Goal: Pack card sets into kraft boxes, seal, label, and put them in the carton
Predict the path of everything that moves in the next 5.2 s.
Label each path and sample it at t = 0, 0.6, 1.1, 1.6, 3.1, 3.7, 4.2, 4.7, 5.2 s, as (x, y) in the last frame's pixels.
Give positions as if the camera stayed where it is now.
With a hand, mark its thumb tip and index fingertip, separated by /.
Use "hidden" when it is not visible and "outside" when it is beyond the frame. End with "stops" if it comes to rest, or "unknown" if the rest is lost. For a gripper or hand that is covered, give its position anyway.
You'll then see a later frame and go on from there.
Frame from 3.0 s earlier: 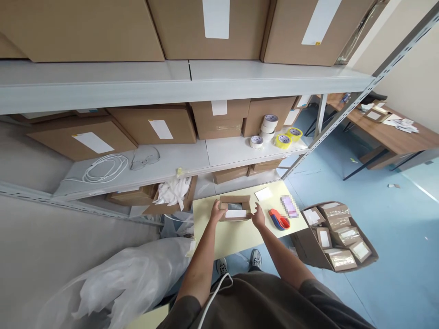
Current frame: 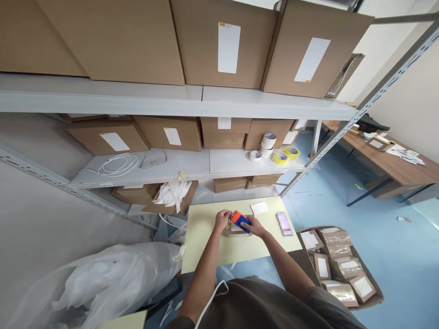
small kraft box: (238, 228) (238, 228) (238, 228) (240, 225) (223, 230) (230, 228) (215, 228) (236, 228) (235, 224)
orange and blue tape dispenser: (243, 222) (253, 221) (249, 223) (246, 223) (229, 223) (259, 227) (219, 224) (242, 225) (262, 225)
left hand: (231, 212)/(232, 215) (216, 214)/(219, 215) (218, 225)/(221, 226) (224, 220)/(224, 222) (217, 217)/(218, 217) (223, 218)/(226, 219) (202, 218)/(203, 218) (224, 220)/(225, 221) (221, 217)/(222, 220)

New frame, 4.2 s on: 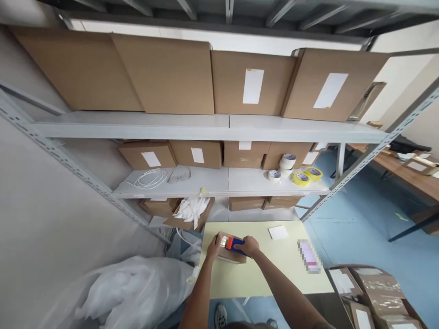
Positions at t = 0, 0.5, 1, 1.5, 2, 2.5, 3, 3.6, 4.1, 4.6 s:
small kraft box: (231, 249) (253, 252) (252, 247) (232, 244) (250, 246) (248, 245) (249, 244) stops
orange and blue tape dispenser: (236, 245) (260, 249) (282, 251) (240, 242) (288, 249) (274, 253) (290, 260) stops
left hand: (218, 236)/(220, 237) (240, 241)/(241, 242) (237, 238)/(238, 241) (230, 232)/(229, 233) (243, 237)/(242, 240) (241, 236)/(240, 239) (242, 235)/(240, 239) (244, 255)/(241, 247) (259, 228)/(256, 219) (273, 232)/(270, 224)
right hand: (235, 247)/(242, 247) (261, 250)/(267, 247) (280, 252)/(288, 254) (239, 243)/(247, 240) (285, 249)/(295, 248) (272, 252)/(276, 254) (261, 241)/(257, 244) (255, 253)/(256, 260) (270, 237)/(271, 227) (284, 235)/(282, 228)

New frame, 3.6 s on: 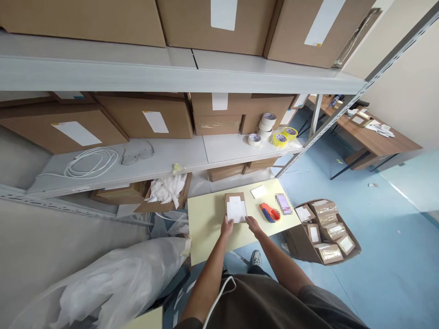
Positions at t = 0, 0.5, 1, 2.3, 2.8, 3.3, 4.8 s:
white shipping label: (259, 192) (259, 192) (258, 189) (266, 188) (266, 186) (270, 189) (241, 190)
white shipping label: hidden hidden hidden hidden hidden (271, 191) (258, 193)
left hand: (233, 219)/(228, 213) (244, 194)/(240, 186) (255, 193)/(251, 187) (262, 184)/(261, 185) (266, 176)/(265, 181) (272, 186)/(267, 187) (246, 195)/(241, 194)
right hand: (242, 215)/(243, 220) (254, 199)/(254, 190) (265, 194)/(262, 188) (273, 185)/(271, 182) (269, 186)/(266, 186) (282, 185)/(279, 186) (256, 198)/(254, 199)

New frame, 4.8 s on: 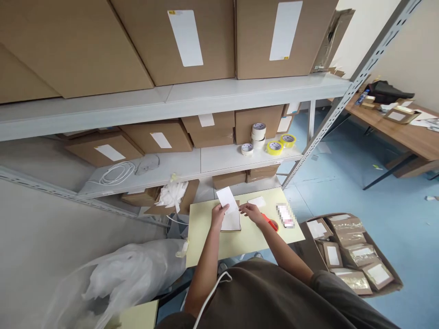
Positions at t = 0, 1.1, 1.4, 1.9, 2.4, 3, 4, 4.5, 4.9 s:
white shipping label: (227, 199) (233, 200) (244, 208) (248, 207) (219, 203) (160, 225) (217, 216) (234, 209) (234, 209)
label backing paper: hidden hidden hidden (252, 203) (244, 204) (183, 199) hidden hidden hidden
left hand: (230, 204)/(229, 203) (237, 205)/(234, 203) (247, 209)/(245, 206) (248, 209)/(248, 214) (213, 203)/(214, 206) (155, 227)/(163, 229) (214, 222)/(213, 219) (231, 214)/(228, 214) (232, 213)/(230, 212)
right hand: (241, 208)/(240, 209) (246, 209)/(245, 212) (248, 207)/(247, 211) (250, 207)/(251, 211) (252, 205)/(256, 208) (182, 204)/(188, 201) unknown

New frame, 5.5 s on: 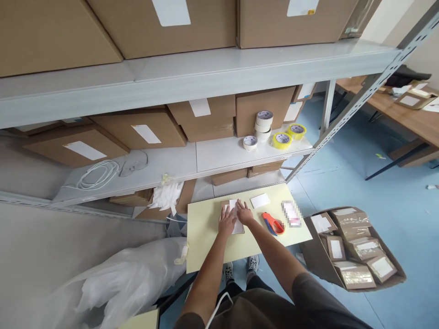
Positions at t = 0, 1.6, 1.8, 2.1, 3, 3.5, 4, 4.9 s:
small kraft box: (233, 218) (284, 209) (323, 223) (366, 241) hidden hidden hidden hidden
white shipping label: (234, 212) (285, 208) (325, 220) (367, 240) hidden hidden hidden hidden
left hand: (236, 218)/(235, 209) (275, 218)/(273, 202) (315, 226)/(314, 212) (359, 242)/(352, 226) (373, 235)/(367, 223) (286, 215)/(283, 203) (245, 221)/(242, 212) (261, 230)/(259, 224)
right hand: (239, 212)/(236, 202) (284, 224)/(286, 218) (322, 236)/(322, 229) (363, 252)/(359, 246) (401, 259)/(398, 253) (303, 218)/(303, 208) (272, 218)/(272, 208) unknown

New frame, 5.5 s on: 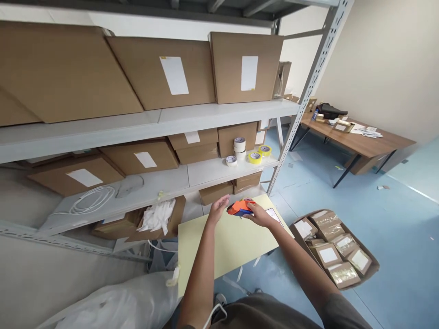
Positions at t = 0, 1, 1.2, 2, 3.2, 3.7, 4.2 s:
orange and blue tape dispenser: (241, 208) (215, 193) (218, 181) (222, 169) (178, 226) hidden hidden
left hand: (229, 201)/(230, 197) (195, 185)/(199, 185) (198, 182)/(186, 175) (183, 220)/(181, 216) outside outside outside
right hand: (243, 215)/(244, 211) (222, 198)/(225, 197) (224, 186)/(223, 180) (207, 178)/(205, 171) outside outside outside

